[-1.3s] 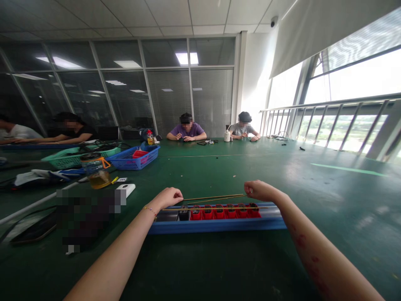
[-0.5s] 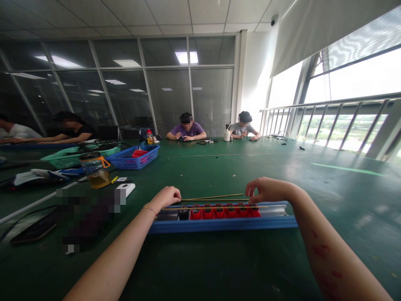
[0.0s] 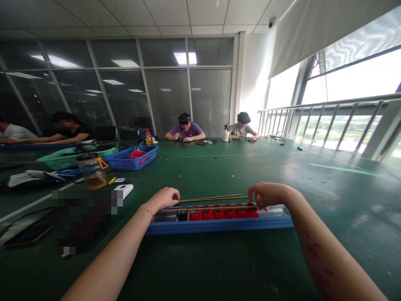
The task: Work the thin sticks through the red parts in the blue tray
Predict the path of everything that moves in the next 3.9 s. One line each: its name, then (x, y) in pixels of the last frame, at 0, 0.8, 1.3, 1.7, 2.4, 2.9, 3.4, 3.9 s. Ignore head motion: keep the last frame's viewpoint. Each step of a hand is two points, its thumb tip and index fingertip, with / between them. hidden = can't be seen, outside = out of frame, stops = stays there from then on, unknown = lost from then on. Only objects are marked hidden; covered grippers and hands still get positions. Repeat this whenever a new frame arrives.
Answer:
thin wooden stick: (211, 198) (211, 198) (211, 198) (211, 198) (211, 199) (211, 195) (214, 186) (217, 186)
thin wooden stick: (213, 200) (213, 200) (213, 200) (213, 200) (211, 200) (211, 195) (213, 187) (216, 187)
thin wooden stick: (209, 208) (212, 199) (214, 198) (213, 199) (211, 200) (211, 196) (213, 187) (216, 188)
left hand: (169, 196)/(170, 196) (173, 195)/(171, 196) (171, 197)/(171, 197) (172, 197)/(173, 196) (166, 198)/(170, 196) (176, 188)/(176, 190) (176, 179)/(178, 182) (178, 180)/(179, 185)
right hand: (254, 203)/(243, 199) (248, 190)/(241, 193) (246, 192)/(240, 192) unknown

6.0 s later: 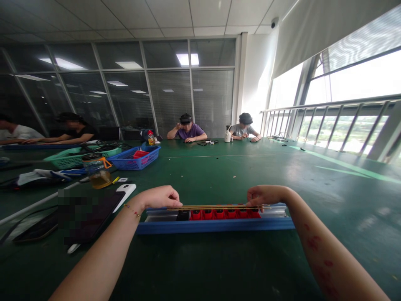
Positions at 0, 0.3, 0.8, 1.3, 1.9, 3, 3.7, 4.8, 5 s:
thin wooden stick: (214, 206) (215, 204) (213, 198) (213, 190) (208, 188) (214, 198) stops
thin wooden stick: (214, 207) (213, 207) (212, 207) (212, 207) (212, 207) (212, 201) (225, 193) (214, 199) (214, 199)
left hand: (173, 200)/(168, 205) (172, 199)/(169, 202) (174, 187)/(173, 189) (171, 174)/(172, 174) (165, 173)/(165, 174) (172, 194)/(174, 194) stops
right hand: (240, 200)/(242, 200) (240, 201)/(242, 200) (240, 201)/(243, 201) (240, 201)/(242, 200) (244, 200)/(241, 193) (244, 186)/(245, 190) (257, 170)/(254, 175) (237, 188)/(236, 189) (245, 201)/(246, 199)

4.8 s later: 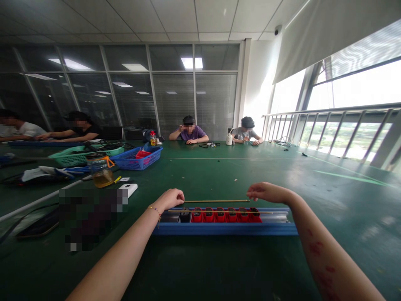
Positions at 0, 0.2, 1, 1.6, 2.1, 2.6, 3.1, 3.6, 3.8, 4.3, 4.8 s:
thin wooden stick: (216, 201) (216, 201) (216, 201) (216, 201) (216, 201) (216, 201) (214, 201) (215, 194) (217, 188) (214, 199) (216, 207)
thin wooden stick: (217, 201) (217, 201) (217, 201) (217, 201) (217, 201) (216, 201) (213, 201) (214, 194) (216, 188) (214, 200) (215, 207)
thin wooden stick: (214, 211) (214, 211) (225, 198) (215, 201) (217, 201) (216, 202) (213, 202) (214, 195) (215, 189) (213, 201) (215, 208)
left hand: (175, 196)/(175, 197) (175, 196)/(175, 197) (176, 196)/(174, 197) (176, 197)/(175, 197) (176, 197)/(175, 197) (172, 197)/(177, 194) (171, 197)/(174, 197) (177, 184)/(176, 190) (178, 179)/(178, 185) (175, 199)/(174, 198) (178, 200)/(174, 202)
right hand: (240, 191)/(238, 193) (248, 205)/(248, 203) (259, 183)/(257, 188) (237, 194)/(231, 194) unknown

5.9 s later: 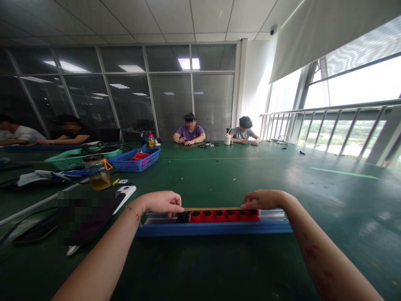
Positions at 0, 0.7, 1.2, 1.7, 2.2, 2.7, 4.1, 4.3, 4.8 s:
thin wooden stick: (213, 208) (212, 205) (209, 194) (205, 192) (212, 200) stops
left hand: (175, 204)/(171, 207) (173, 199)/(170, 201) (165, 177)/(164, 177) (162, 177)/(162, 178) (172, 195)/(172, 195) (172, 196)/(173, 197) (172, 197)/(175, 196) (172, 197)/(174, 198) (173, 197)/(172, 198)
right hand: (235, 202)/(236, 203) (238, 208)/(236, 202) (242, 208)/(242, 201) (242, 207)/(241, 202) (242, 206)/(241, 204) (241, 203)/(242, 202) (234, 195)/(227, 193) (234, 193)/(230, 193) (237, 208)/(232, 204)

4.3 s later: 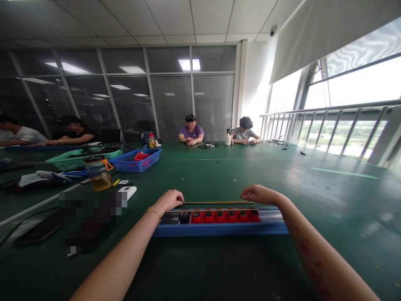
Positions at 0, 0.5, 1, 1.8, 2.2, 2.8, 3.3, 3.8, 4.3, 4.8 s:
thin wooden stick: (214, 202) (214, 202) (214, 202) (214, 202) (212, 203) (213, 204) (213, 195) (213, 193) (216, 194) (216, 208)
thin wooden stick: (216, 202) (216, 202) (216, 202) (216, 202) (212, 203) (213, 204) (213, 195) (213, 193) (216, 195) (216, 208)
thin wooden stick: (211, 210) (210, 210) (212, 201) (213, 203) (212, 204) (212, 204) (213, 195) (213, 193) (216, 196) (215, 209)
left hand: (173, 197)/(174, 198) (174, 197)/(173, 198) (174, 198)/(174, 198) (174, 198)/(177, 197) (175, 198)/(175, 199) (170, 199)/(174, 199) (175, 191)/(177, 192) (183, 191)/(182, 192) (182, 187)/(177, 193) (180, 200)/(175, 202)
right hand: (235, 193)/(231, 193) (238, 209)/(233, 204) (243, 196)/(239, 196) (231, 195)/(225, 196) (231, 199)/(227, 196) (236, 197)/(229, 199) (235, 191)/(231, 191) (229, 187)/(222, 185) (234, 188)/(237, 194) (234, 203)/(239, 203)

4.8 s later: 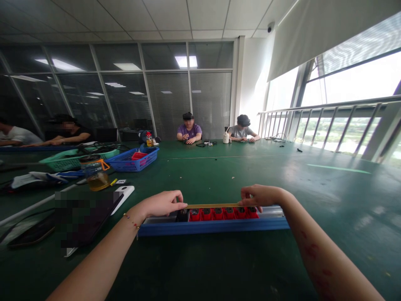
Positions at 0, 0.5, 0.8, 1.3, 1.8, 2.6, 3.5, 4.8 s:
thin wooden stick: (213, 205) (213, 206) (213, 207) (211, 208) (211, 206) (207, 192) (210, 197) (210, 197)
thin wooden stick: (213, 206) (213, 207) (213, 207) (211, 208) (210, 208) (209, 208) (206, 207) (209, 197)
left hand: (178, 198)/(173, 201) (178, 201)/(174, 205) (178, 201)/(175, 206) (171, 202)/(170, 203) (171, 202)/(170, 203) (159, 180)/(158, 180) (171, 194)/(173, 195) (178, 194)/(176, 194)
right hand: (231, 200)/(237, 200) (230, 201)/(235, 198) (230, 201)/(234, 201) (232, 201)/(235, 200) (232, 201)/(235, 199) (237, 185)/(232, 176) (228, 200)/(225, 202) (229, 191)/(222, 194)

